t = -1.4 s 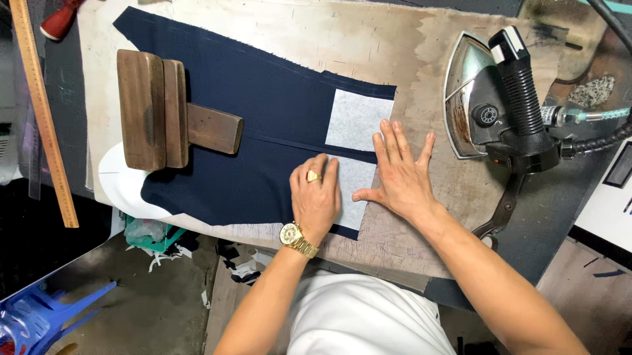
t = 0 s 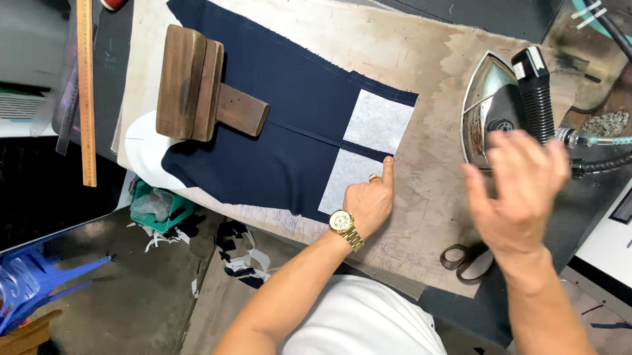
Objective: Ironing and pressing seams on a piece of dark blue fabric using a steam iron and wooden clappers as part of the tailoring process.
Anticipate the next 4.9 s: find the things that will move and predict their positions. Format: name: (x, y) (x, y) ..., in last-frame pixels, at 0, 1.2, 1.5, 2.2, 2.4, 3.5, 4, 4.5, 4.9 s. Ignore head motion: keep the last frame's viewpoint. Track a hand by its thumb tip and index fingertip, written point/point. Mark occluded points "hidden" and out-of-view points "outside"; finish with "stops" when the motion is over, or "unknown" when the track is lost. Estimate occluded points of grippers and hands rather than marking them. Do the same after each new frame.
steam iron with black handle: (513, 110) (513, 110) (513, 110) (513, 110) (507, 114) (302, 150) (304, 152) (304, 155) (311, 155)
left hand: (378, 193)/(388, 158) (387, 193)/(390, 159) (397, 171)/(379, 183) (379, 192)/(389, 158) (380, 193)/(388, 158) (409, 177)/(410, 186) (406, 181)/(408, 189) stops
right hand: (465, 162)/(489, 146) (276, 198)/(277, 180) (308, 189)/(309, 170) (486, 67)/(516, 54) (519, 87)/(526, 89) (271, 140)/(305, 130) (266, 140)/(304, 131) (267, 142)/(298, 133) (274, 143)/(306, 134)

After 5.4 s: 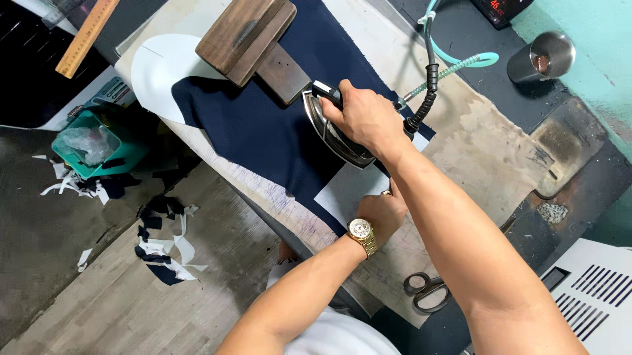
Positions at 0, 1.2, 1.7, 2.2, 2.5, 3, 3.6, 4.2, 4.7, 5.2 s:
steam iron with black handle: (348, 124) (348, 125) (350, 126) (359, 136) (354, 132) (350, 126) (349, 124) (355, 129) (352, 122) (351, 121)
left hand: (401, 199)/(394, 213) (402, 202)/(392, 188) (395, 202)/(389, 177) (400, 196)/(392, 209) (392, 204)/(389, 176) (393, 203)/(391, 176) (392, 204)/(390, 177) (400, 197)/(388, 190) (399, 198)/(388, 195) (401, 197)/(390, 197)
right hand: (319, 99)/(346, 106) (319, 100)/(348, 108) (320, 99)/(349, 108) (330, 108)/(358, 120) (324, 104)/(354, 115) (320, 100)/(349, 110) (319, 98)/(348, 108) (324, 104)/(353, 114) (322, 99)/(349, 109) (322, 96)/(349, 107)

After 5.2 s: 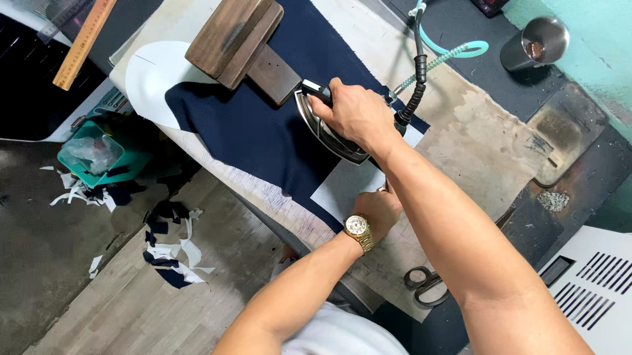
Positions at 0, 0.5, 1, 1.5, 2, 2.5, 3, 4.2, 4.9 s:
steam iron with black handle: (341, 120) (340, 120) (340, 120) (340, 121) (360, 142) (371, 148) (370, 145) (371, 145) (376, 150)
thick wooden clapper block: (228, 30) (228, 30) (228, 30) (228, 30) (235, 26) (240, 23) (244, 31) (265, 67) (266, 71)
flat wooden clapper block: (251, 45) (251, 45) (251, 45) (251, 45) (256, 44) (262, 43) (276, 50) (308, 74) (311, 106)
left hand: (398, 193)/(387, 194) (398, 192)/(388, 197) (400, 192)/(391, 200) (400, 192)/(389, 200) (388, 206)/(386, 222) (238, 45)/(213, 12) (274, 81)/(265, 68) (298, 120)/(286, 82) (288, 166)/(261, 145)
right hand: (310, 97)/(338, 106) (308, 96)/(338, 106) (309, 96)/(338, 105) (307, 97)/(339, 105) (332, 120)/(360, 127) (347, 128)/(376, 133) (346, 129)/(376, 134) (346, 131)/(372, 138) (348, 132)/(375, 139)

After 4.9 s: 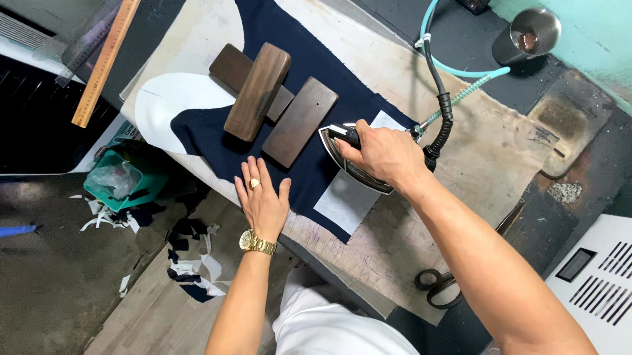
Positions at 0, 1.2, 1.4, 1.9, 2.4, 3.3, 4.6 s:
steam iron with black handle: (367, 158) (366, 156) (368, 154) (369, 156) (368, 157) (368, 154) (384, 169)
flat wooden clapper block: (300, 121) (301, 121) (303, 117) (302, 122) (302, 120) (303, 120) (321, 136)
left hand: (288, 179)/(260, 160) (303, 154)/(289, 133) (301, 155)/(289, 132) (302, 159)/(290, 132) (301, 158)/(290, 133) (302, 157)/(289, 132) (292, 146)/(284, 130)
right hand: (337, 143)/(366, 147) (338, 143)/(366, 146) (337, 144)/(366, 147) (338, 144)/(365, 148) (338, 143)/(364, 148) (338, 144)/(365, 149) (363, 162)/(391, 169)

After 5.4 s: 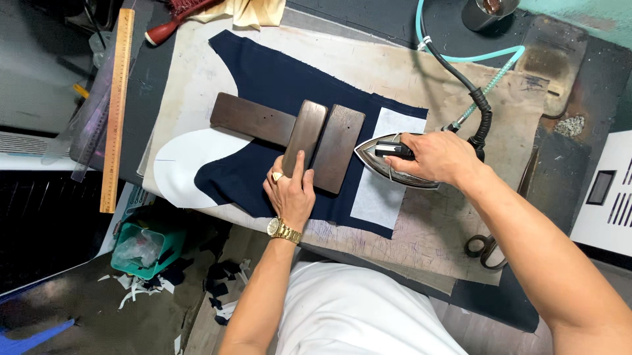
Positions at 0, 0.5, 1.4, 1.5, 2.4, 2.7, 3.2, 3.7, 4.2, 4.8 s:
steam iron with black handle: (409, 160) (408, 158) (423, 165) (426, 167) (470, 195) (475, 194) (476, 193) (476, 191) (478, 190) (491, 164)
thick wooden clapper block: (303, 141) (301, 138) (301, 138) (301, 138) (301, 138) (301, 138) (321, 140) (321, 147) stops
flat wooden clapper block: (337, 149) (337, 149) (345, 147) (350, 150) (383, 160) (385, 158) (379, 158) stops
flat wooden clapper block: (254, 120) (254, 120) (254, 120) (254, 120) (254, 120) (254, 120) (254, 120) (260, 116) (272, 113) (280, 119)
left hand: (310, 171)/(302, 154) (310, 155)/(306, 138) (347, 180)/(342, 154) (349, 182)/(348, 158) (354, 170)/(382, 153) (352, 169)/(375, 152) (324, 179)/(333, 154) (274, 139)/(283, 113) (303, 146)/(311, 123) (348, 195)/(359, 181)
right hand: (389, 161)/(415, 158) (389, 160)/(413, 157) (404, 167)/(427, 162) (408, 172)/(431, 166) (458, 181)/(475, 194) (478, 163)/(493, 183) (481, 162)/(493, 189) (482, 159)/(493, 187) (482, 158)/(496, 181) (504, 128)/(510, 147)

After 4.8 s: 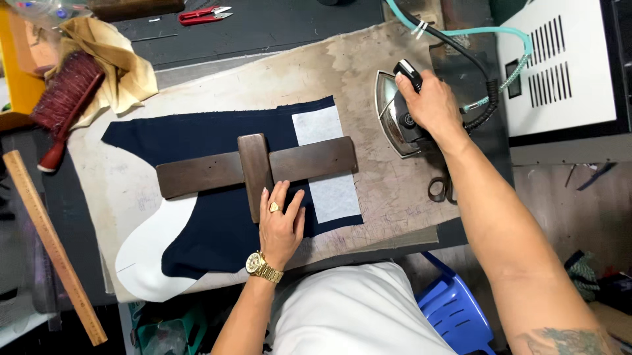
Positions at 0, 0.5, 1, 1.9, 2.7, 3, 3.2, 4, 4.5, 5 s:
steam iron with black handle: (410, 110) (413, 92) stops
thick wooden clapper block: (257, 177) (257, 177) (257, 177) (257, 177) (251, 92) (269, 57) stops
flat wooden clapper block: (312, 160) (312, 160) (312, 160) (312, 160) (312, 160) (312, 160) (312, 160) (333, 145) (338, 144) (209, 175)
flat wooden clapper block: (200, 175) (200, 175) (200, 175) (200, 175) (200, 175) (200, 175) (200, 175) (384, 177) (395, 175) (397, 172)
large dark tailor's scissors: (444, 179) (444, 179) (463, 170) (456, 172) stops
left hand: (301, 207)/(303, 191) (248, 263)/(241, 250) (255, 219)/(250, 202) (208, 192)/(211, 172) (223, 193)/(221, 169) (233, 192)/(234, 166) (254, 186)/(257, 163) (335, 160)/(343, 139) (341, 165)/(346, 142) (214, 195)/(210, 174)
right hand: (398, 78)/(415, 90) (443, 165)/(447, 160) (450, 204)/(455, 187) (274, 160)/(272, 146) (256, 114)/(252, 90) (275, 172)/(268, 132) (319, 172)/(321, 146) (384, 182)/(405, 172) stops

